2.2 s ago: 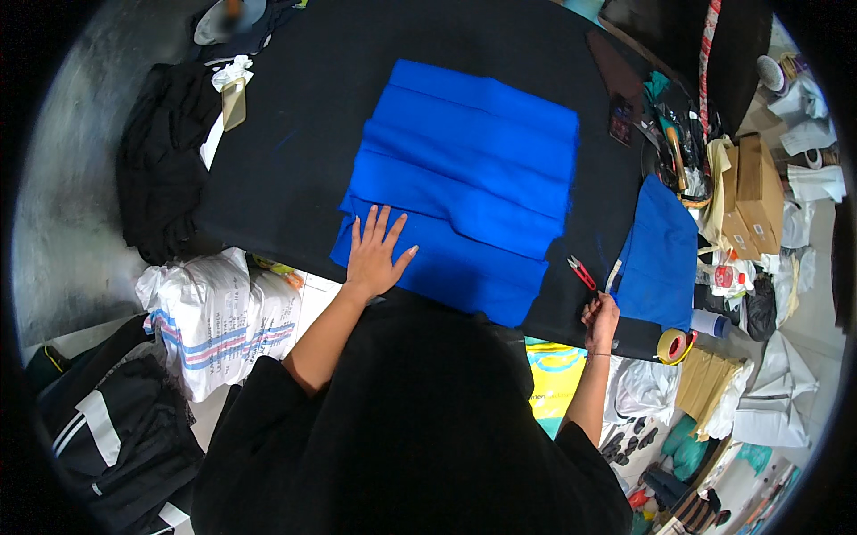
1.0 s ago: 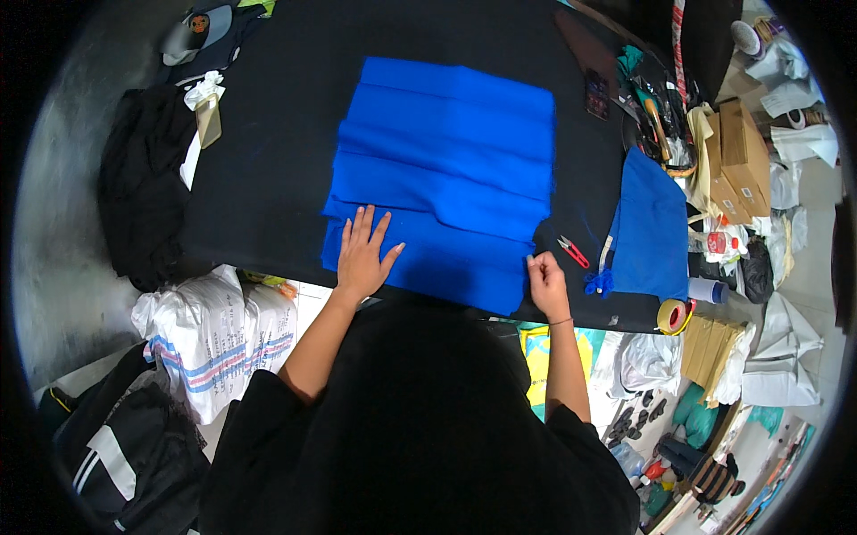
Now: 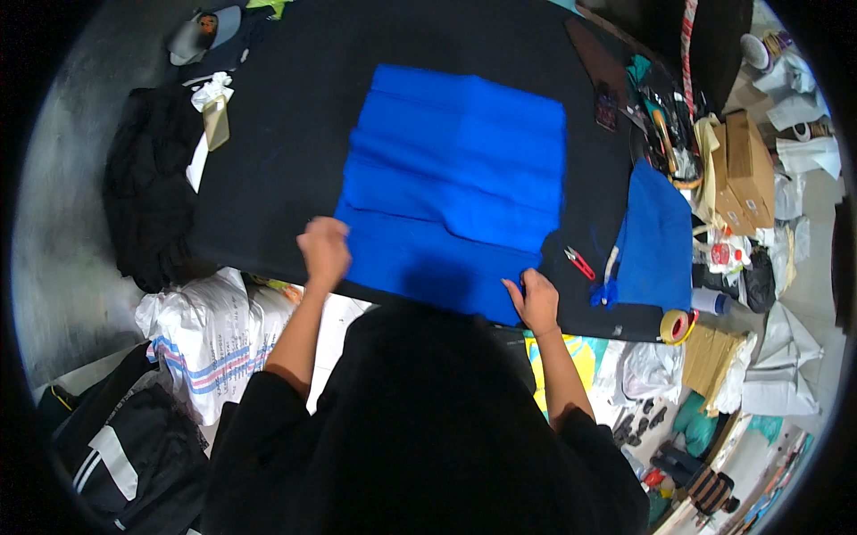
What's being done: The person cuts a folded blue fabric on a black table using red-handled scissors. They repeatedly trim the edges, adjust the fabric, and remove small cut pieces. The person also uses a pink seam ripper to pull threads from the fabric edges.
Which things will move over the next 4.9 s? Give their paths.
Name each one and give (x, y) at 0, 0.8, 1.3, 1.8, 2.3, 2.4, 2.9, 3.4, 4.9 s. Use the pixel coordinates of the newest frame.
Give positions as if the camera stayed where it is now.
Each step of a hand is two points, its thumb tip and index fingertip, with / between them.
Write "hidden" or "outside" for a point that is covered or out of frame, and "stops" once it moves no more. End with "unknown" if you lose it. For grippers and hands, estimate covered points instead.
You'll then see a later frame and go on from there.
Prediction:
red thread snips: (580, 263) (580, 263) (580, 263) (580, 263) (580, 263) (580, 263) (580, 263) (580, 263) (539, 248)
left hand: (337, 230)/(336, 230) (391, 246)/(375, 215) (389, 251)/(371, 214) (388, 254)/(372, 213) (438, 254)/(435, 237) (455, 262)/(457, 245) (494, 261)/(503, 238) (502, 271)/(512, 249) (507, 275)/(520, 272)
right hand: (506, 283)/(526, 285) (558, 278)/(561, 291) (643, 299)/(645, 305) (642, 305)/(644, 295) (600, 299)/(605, 297) (600, 296)/(604, 292) (597, 308)/(617, 291) (591, 276)/(601, 263) (532, 245)/(536, 250)

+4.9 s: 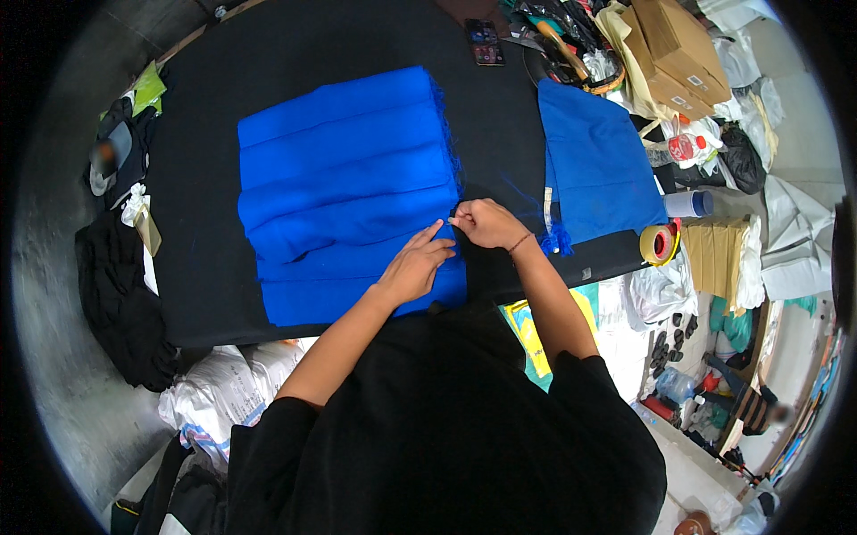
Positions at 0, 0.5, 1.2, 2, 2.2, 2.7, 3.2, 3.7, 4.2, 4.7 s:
red thread snips: (466, 221) (466, 222) (474, 233) (479, 262) (478, 263) (478, 262) (465, 219) (484, 210) (472, 210) (471, 219)
left hand: (439, 262)/(452, 254) (439, 263)/(452, 256) (441, 263)/(451, 253) (453, 285)/(459, 245) unknown
right hand: (454, 222)/(463, 224) (454, 222)/(462, 225) (466, 234)/(474, 236) (467, 261)/(474, 263) (467, 261)/(473, 263) (465, 263)/(474, 261) (453, 223)/(461, 219) (466, 213)/(475, 216) (458, 211)/(466, 214) (458, 222)/(464, 225)

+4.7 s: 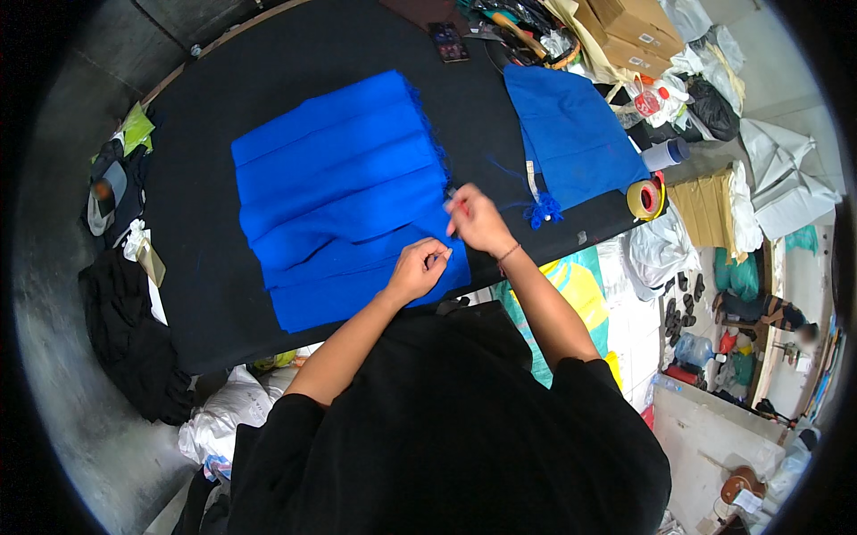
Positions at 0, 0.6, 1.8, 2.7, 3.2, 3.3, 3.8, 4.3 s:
red thread snips: (461, 202) (462, 208) (482, 239) (585, 249) (554, 231) (548, 224) (589, 254) (508, 225)
left hand: (447, 253)/(444, 254) (444, 255)/(438, 259) (450, 264)/(451, 259) (420, 239)/(421, 227) (380, 242)/(381, 231) (372, 242)/(373, 231) (310, 262)/(307, 252) (282, 261)/(262, 262)
right hand: (449, 205)/(455, 208) (454, 205)/(459, 210) (474, 233)/(479, 254) (602, 224)/(587, 234) (533, 231)/(553, 241) (538, 231)/(554, 237) (624, 240)/(600, 239) (488, 221)/(495, 224)

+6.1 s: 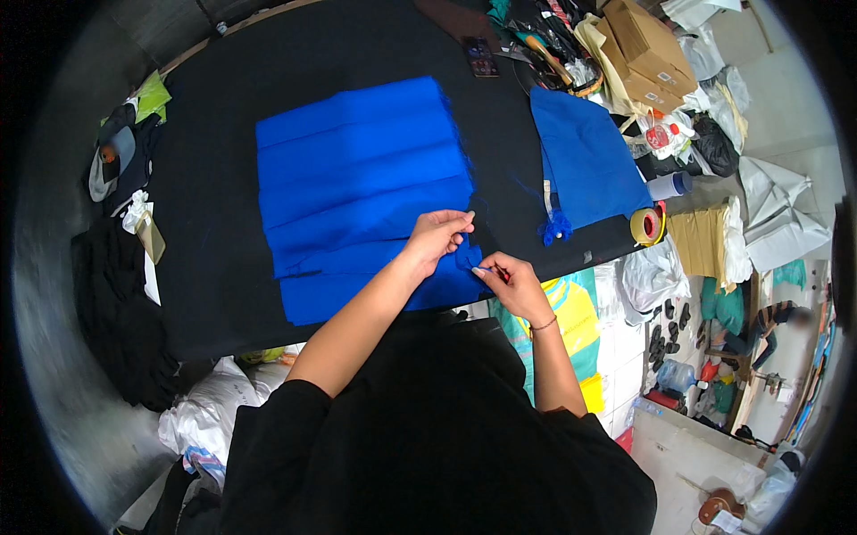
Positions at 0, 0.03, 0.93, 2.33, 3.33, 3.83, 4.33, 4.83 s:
blue fabric strip: (378, 288) (378, 287) (445, 258) (382, 289) (389, 286) (388, 286) (385, 288) (381, 287)
red thread snips: (497, 272) (497, 272) (566, 235) (500, 278) (506, 264) (509, 258) (505, 266) (495, 267)
left hand: (472, 215)/(470, 220) (469, 212)/(467, 217) (368, 296)/(353, 281) (293, 296)/(281, 298) (298, 296)/(292, 300) (293, 291)/(287, 299) (298, 311)/(288, 307) (307, 294)/(293, 291)
right hand: (480, 273)/(483, 271) (479, 272)/(484, 270) (545, 226)/(545, 231) (475, 279)/(486, 277) (484, 259)/(490, 263) (484, 257)/(492, 260) (482, 279)/(493, 271) (475, 272)/(485, 264)

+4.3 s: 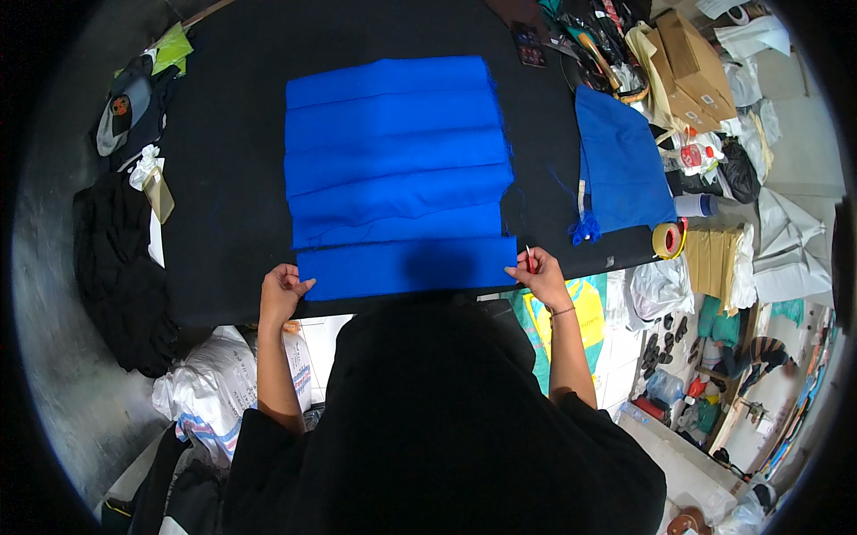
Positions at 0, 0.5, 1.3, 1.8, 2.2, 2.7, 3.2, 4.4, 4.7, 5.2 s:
large blue fabric panel: (396, 151) (396, 151) (396, 147) (395, 150) (400, 188) (400, 184) (399, 182) stops
red thread snips: (530, 259) (522, 260) (517, 194) (528, 197) (524, 274) (523, 266) (515, 263) (507, 233) (516, 225) (510, 231)
left hand: (313, 283)/(302, 278) (326, 268)/(311, 263) (303, 215)/(291, 227) (288, 216)/(283, 204) (295, 303)/(295, 282) (377, 260)/(376, 250) (487, 246)/(480, 242) (492, 256)/(485, 252) (491, 260)/(486, 255) (492, 265)/(488, 258)
right hand: (506, 270)/(518, 263) (502, 262)/(512, 255) (492, 187)/(505, 195) (499, 190)/(513, 201) (497, 276)/(512, 283) (497, 263)/(509, 263) (492, 261)/(500, 262) (496, 235)/(499, 231) (504, 230)/(508, 224) (498, 233)/(504, 231)

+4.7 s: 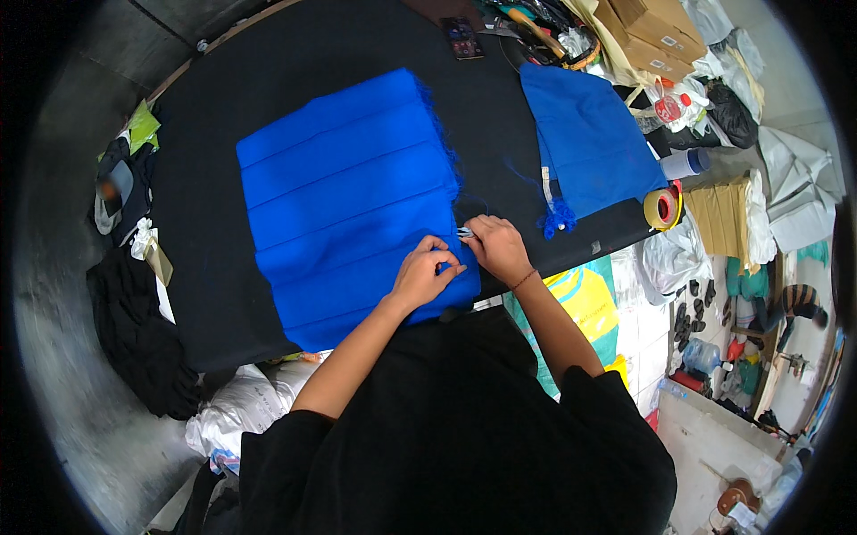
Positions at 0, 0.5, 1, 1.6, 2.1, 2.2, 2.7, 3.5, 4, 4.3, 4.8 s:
red thread snips: (470, 234) (465, 240) (466, 209) (465, 197) (452, 193) (450, 194) (475, 198) (473, 199) (488, 209) stops
left hand: (461, 271)/(455, 266) (461, 276)/(458, 270) (448, 237)/(440, 227) (458, 229)/(460, 221) (457, 229)/(462, 219) (457, 229)/(461, 220) (464, 239)/(467, 233) (463, 245)/(466, 239) (442, 235)/(440, 223) (426, 264)/(415, 234) (420, 260)/(414, 234)
right hand: (468, 238)/(470, 232) (463, 243)/(468, 239) (444, 211)/(454, 213) (467, 204)/(469, 192) (457, 201)/(458, 189) (455, 200)/(457, 188) (481, 204)/(480, 189) (480, 204)/(480, 188) (455, 230)/(449, 205) (485, 214)/(478, 212) (448, 260)/(447, 242)

